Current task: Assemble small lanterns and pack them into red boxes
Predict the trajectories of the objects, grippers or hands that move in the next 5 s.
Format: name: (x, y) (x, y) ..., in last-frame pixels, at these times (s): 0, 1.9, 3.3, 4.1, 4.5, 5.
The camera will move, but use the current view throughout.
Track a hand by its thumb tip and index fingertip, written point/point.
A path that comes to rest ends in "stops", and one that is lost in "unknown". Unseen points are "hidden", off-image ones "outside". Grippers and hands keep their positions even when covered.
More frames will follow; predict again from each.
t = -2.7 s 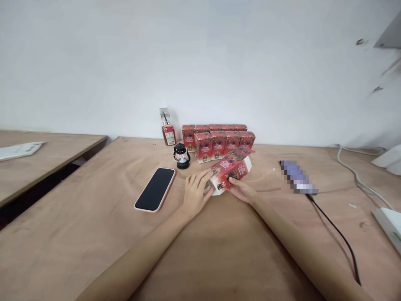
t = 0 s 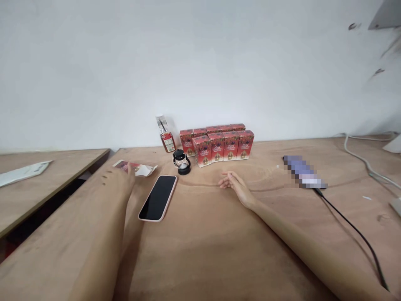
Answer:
small black lantern: (182, 162) (217, 190) hidden (227, 180) (228, 180) (238, 169)
small white battery cover: hidden hidden hidden (226, 192) (224, 189) (231, 178)

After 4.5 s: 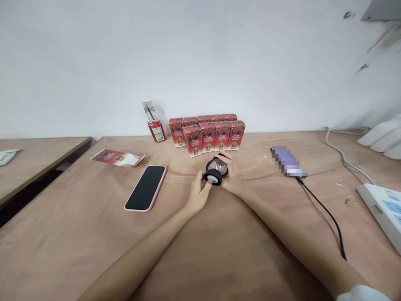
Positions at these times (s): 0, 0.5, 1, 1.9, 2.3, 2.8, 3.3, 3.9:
small black lantern: (216, 170) (227, 160) (232, 157) (226, 161) (227, 161) (228, 161) (228, 160) (237, 155)
small white battery cover: (212, 179) (220, 168) (226, 159) hidden hidden hidden hidden (231, 180)
left hand: (212, 178)/(209, 180) (218, 169)/(218, 171) (214, 170)/(214, 173) (220, 168)/(218, 173) (221, 168)/(220, 173) (220, 171)/(218, 175) (219, 170)/(217, 174) (219, 174)/(220, 175)
right hand: (216, 174)/(218, 157) (230, 163)/(227, 152) (234, 162)/(233, 150) (227, 165)/(224, 153) (227, 165)/(225, 153) (229, 162)/(226, 155) (230, 162)/(227, 156) (236, 159)/(242, 147)

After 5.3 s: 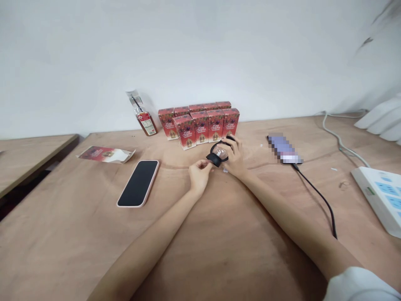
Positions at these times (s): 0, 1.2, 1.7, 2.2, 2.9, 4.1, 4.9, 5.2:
left hand: (212, 163)/(212, 164) (213, 162)/(212, 165) (215, 162)/(213, 165) (214, 163)/(212, 166) (214, 161)/(211, 165) (212, 162)/(207, 162) (214, 174)/(217, 173) (215, 176)/(220, 176)

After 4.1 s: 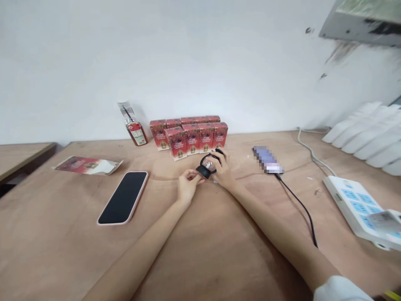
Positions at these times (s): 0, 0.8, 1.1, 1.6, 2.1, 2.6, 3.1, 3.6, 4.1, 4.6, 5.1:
left hand: (204, 173)/(198, 173) (205, 185)/(209, 184) (206, 187)/(211, 187) (206, 188)/(211, 186) (207, 188)/(211, 187) (206, 187)/(211, 186) (203, 178)/(204, 183) (202, 175)/(200, 179) stops

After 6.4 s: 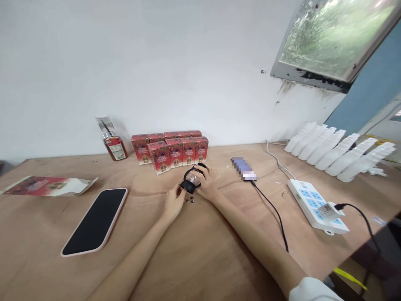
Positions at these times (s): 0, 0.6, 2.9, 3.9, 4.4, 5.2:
small black lantern: (192, 180) (193, 179) (168, 175) stops
red printed lantern box: (159, 157) (159, 157) (159, 157) (152, 179) (173, 203) (177, 202)
left hand: (187, 188)/(186, 192) (187, 187)/(187, 190) (156, 172)/(147, 164) (139, 179)/(121, 160) (155, 206)/(151, 196) (154, 206)/(153, 196)
right hand: (195, 181)/(191, 173) (196, 180)/(191, 172) (206, 171)/(208, 167) (196, 189)/(202, 171) (189, 192)/(190, 182) (193, 188)/(192, 184)

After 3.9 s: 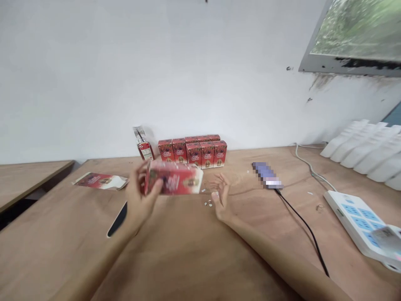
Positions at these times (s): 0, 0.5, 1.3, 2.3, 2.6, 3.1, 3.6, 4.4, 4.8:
red printed lantern box: (174, 180) (191, 203) (195, 203) (185, 218) (191, 208) (195, 203) (187, 203) (182, 200) (186, 189)
left hand: (163, 179)/(149, 162) (176, 204)/(172, 195) (175, 205)/(175, 195) (169, 204)/(161, 201) (167, 202)/(164, 207) (173, 210)/(176, 210) (174, 207)/(175, 205) (168, 201)/(168, 189) (130, 160)/(131, 150)
right hand: (214, 192)/(220, 175) (207, 195)/(208, 185) (210, 191)/(210, 187) (205, 200)/(196, 194) (212, 195)/(204, 189) (212, 191)/(208, 187) (203, 202)/(204, 191) (196, 210)/(203, 190) (194, 214)/(200, 192)

